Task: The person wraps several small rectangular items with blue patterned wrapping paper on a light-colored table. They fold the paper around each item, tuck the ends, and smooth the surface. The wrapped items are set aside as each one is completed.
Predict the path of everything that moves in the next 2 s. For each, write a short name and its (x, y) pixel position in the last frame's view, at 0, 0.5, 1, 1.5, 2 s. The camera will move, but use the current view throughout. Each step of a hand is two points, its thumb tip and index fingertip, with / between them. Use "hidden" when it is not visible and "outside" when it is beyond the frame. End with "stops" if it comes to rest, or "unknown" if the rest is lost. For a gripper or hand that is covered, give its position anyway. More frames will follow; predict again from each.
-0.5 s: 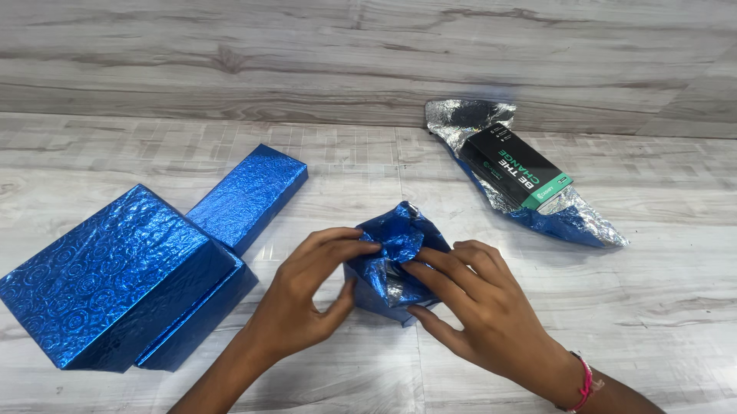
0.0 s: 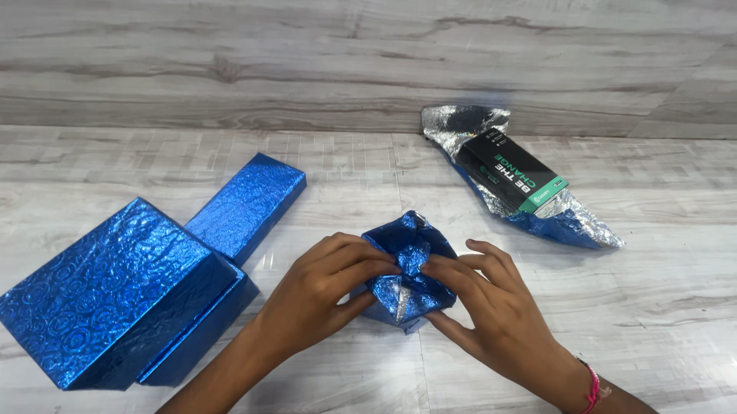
left hand: (377, 301)/(392, 271) (397, 308)/(404, 282) (395, 302)/(403, 277) (399, 308)/(407, 282) (398, 306)/(408, 283)
right hand: (423, 318)/(430, 264) (441, 306)/(436, 274) (436, 310)/(438, 256) (423, 336)/(433, 287) (407, 329)/(428, 295)

